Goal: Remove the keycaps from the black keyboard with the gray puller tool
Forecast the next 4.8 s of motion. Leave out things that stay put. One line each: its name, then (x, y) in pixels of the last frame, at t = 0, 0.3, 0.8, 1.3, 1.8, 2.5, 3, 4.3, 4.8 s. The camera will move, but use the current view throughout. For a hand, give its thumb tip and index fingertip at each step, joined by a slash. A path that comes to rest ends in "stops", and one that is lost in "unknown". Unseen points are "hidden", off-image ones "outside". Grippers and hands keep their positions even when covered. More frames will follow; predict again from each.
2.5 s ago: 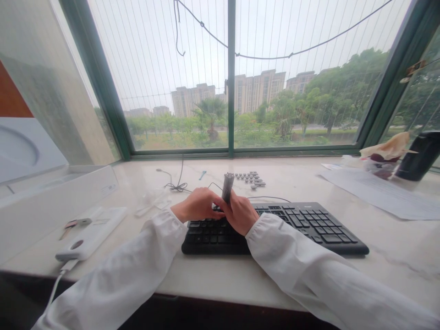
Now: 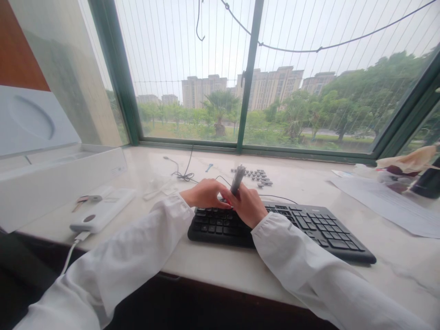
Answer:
gray keycap puller tool: (237, 182) (240, 181) (242, 183) (243, 183) (262, 169) (243, 179) (244, 180) (274, 162) (274, 164)
black keycap: hidden hidden hidden hidden (225, 201) (233, 191) (234, 192) (219, 176) (224, 172)
left hand: (230, 207)/(228, 202) (231, 207)/(229, 202) (230, 208)/(230, 204) (230, 207)/(229, 204) (230, 208)/(230, 204) (228, 195)/(233, 192) (229, 194)/(232, 190) (218, 180)/(215, 176) (225, 170)/(223, 168)
right hand: (226, 190)/(230, 193) (228, 189)/(232, 194) (231, 189)/(233, 193) (232, 189)/(234, 193) (241, 177)/(242, 184) (233, 188)/(235, 195) (234, 190)/(237, 198) (271, 168)/(272, 174) (273, 170)/(274, 176)

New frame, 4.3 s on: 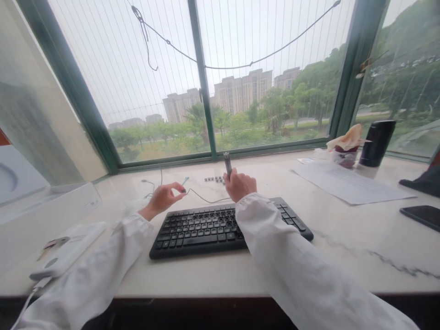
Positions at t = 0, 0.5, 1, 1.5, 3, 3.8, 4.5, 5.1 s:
gray keycap puller tool: (228, 168) (230, 169) (227, 170) (227, 170) (202, 189) (195, 189) stops
black keycap: (184, 191) (194, 184) (201, 180) (202, 180) (198, 182) stops
left hand: (185, 194)/(183, 191) (199, 181)/(198, 180) (203, 182)/(202, 180) (203, 182)/(203, 180) (188, 219)/(188, 216) stops
right hand: (226, 174)/(231, 179) (230, 175)/(233, 179) (227, 177)/(231, 182) (227, 177)/(231, 182) (192, 198)/(198, 209) (187, 199)/(193, 203) stops

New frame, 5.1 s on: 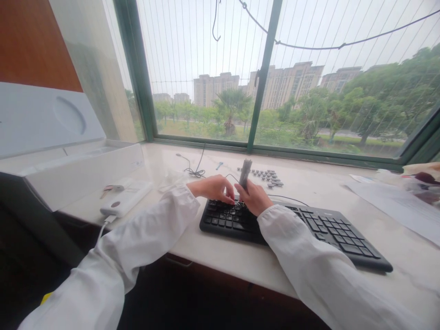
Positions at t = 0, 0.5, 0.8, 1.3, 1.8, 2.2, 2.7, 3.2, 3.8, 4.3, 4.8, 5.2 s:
gray keycap puller tool: (245, 175) (245, 175) (241, 176) (247, 176) (246, 176) (243, 174) (245, 175) (246, 175) (239, 178) (240, 178) (239, 179) (236, 183)
left hand: (233, 204)/(233, 201) (234, 204)/(233, 201) (234, 204)/(234, 200) (234, 203)/(232, 200) (234, 204)/(233, 201) (232, 203)/(232, 202) (232, 203)/(233, 201) (232, 203)/(233, 201) (233, 203)/(230, 200) (234, 204)/(232, 198) (233, 202)/(227, 200) (231, 201)/(221, 197)
right hand: (236, 185)/(237, 188) (237, 185)/(238, 191) (233, 186)/(234, 190) (238, 184)/(238, 190) (236, 183)/(237, 189) (235, 184)/(237, 189) (236, 184)/(238, 187) (237, 184)/(237, 189) (232, 190)/(231, 191) (232, 187)/(232, 186) (232, 188)/(233, 186) (229, 192)/(232, 189)

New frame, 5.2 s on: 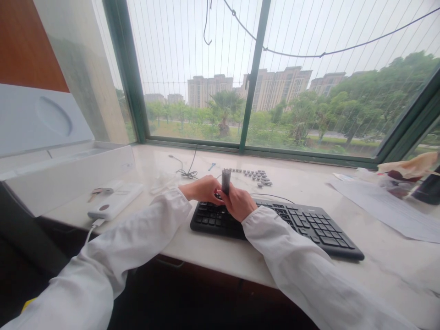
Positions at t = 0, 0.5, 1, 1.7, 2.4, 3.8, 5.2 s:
gray keycap puller tool: (226, 183) (226, 181) (251, 162) (234, 177) (231, 178) (238, 175) (248, 171)
black keycap: hidden hidden (220, 196) (220, 197) hidden (229, 183) (220, 179)
left hand: (222, 201)/(212, 197) (221, 201)/(215, 199) (224, 203)/(225, 201) (222, 202)/(223, 200) (224, 203)/(224, 199) (228, 187)/(230, 179) (221, 182)/(217, 179)
right hand: (219, 192)/(222, 189) (220, 189)/(224, 187) (239, 166)/(238, 172) (224, 185)/(226, 190) (221, 184)/(225, 186) (230, 183)/(229, 185) (248, 181)/(251, 183)

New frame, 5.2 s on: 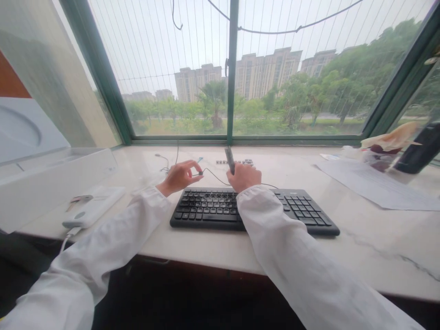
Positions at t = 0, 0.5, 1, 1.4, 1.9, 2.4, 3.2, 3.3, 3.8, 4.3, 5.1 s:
gray keycap puller tool: (230, 161) (235, 157) (236, 158) (236, 159) (236, 159) (237, 157) (232, 161) (230, 163) (226, 169) (221, 170) (215, 169)
black keycap: (201, 173) (204, 162) (214, 160) stops
left hand: (203, 176)/(199, 173) (205, 166)/(202, 163) (214, 163)/(211, 161) (215, 164)/(212, 162) (215, 164)/(213, 162) (214, 159)/(211, 156) (206, 178)/(205, 179) (208, 181)/(208, 182) (211, 185)/(211, 186) (198, 198)/(199, 193) (200, 197)/(202, 195)
right hand: (231, 171)/(234, 173) (238, 169)/(239, 170) (240, 171)/(240, 171) (239, 172)/(240, 171) (240, 172)/(239, 172) (239, 169)/(240, 171) (219, 165)/(220, 177) (215, 167)/(219, 175) (210, 174)/(212, 179) (208, 178)/(215, 189) (205, 177)/(212, 188)

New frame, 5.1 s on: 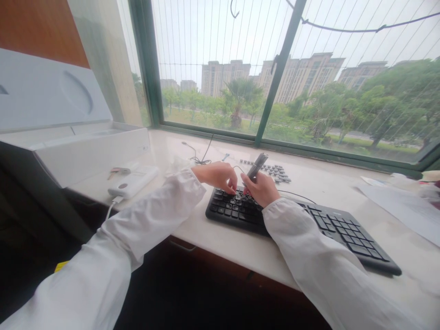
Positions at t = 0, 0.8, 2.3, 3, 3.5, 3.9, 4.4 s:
gray keycap puller tool: (255, 169) (255, 169) (242, 166) (242, 170) (263, 159) (251, 166) (251, 169)
right hand: (243, 175)/(247, 187) (241, 176)/(244, 183) (233, 175)/(234, 178) (233, 179)/(236, 178) (251, 165)/(250, 170) (241, 173)/(241, 181) (239, 178)/(242, 183)

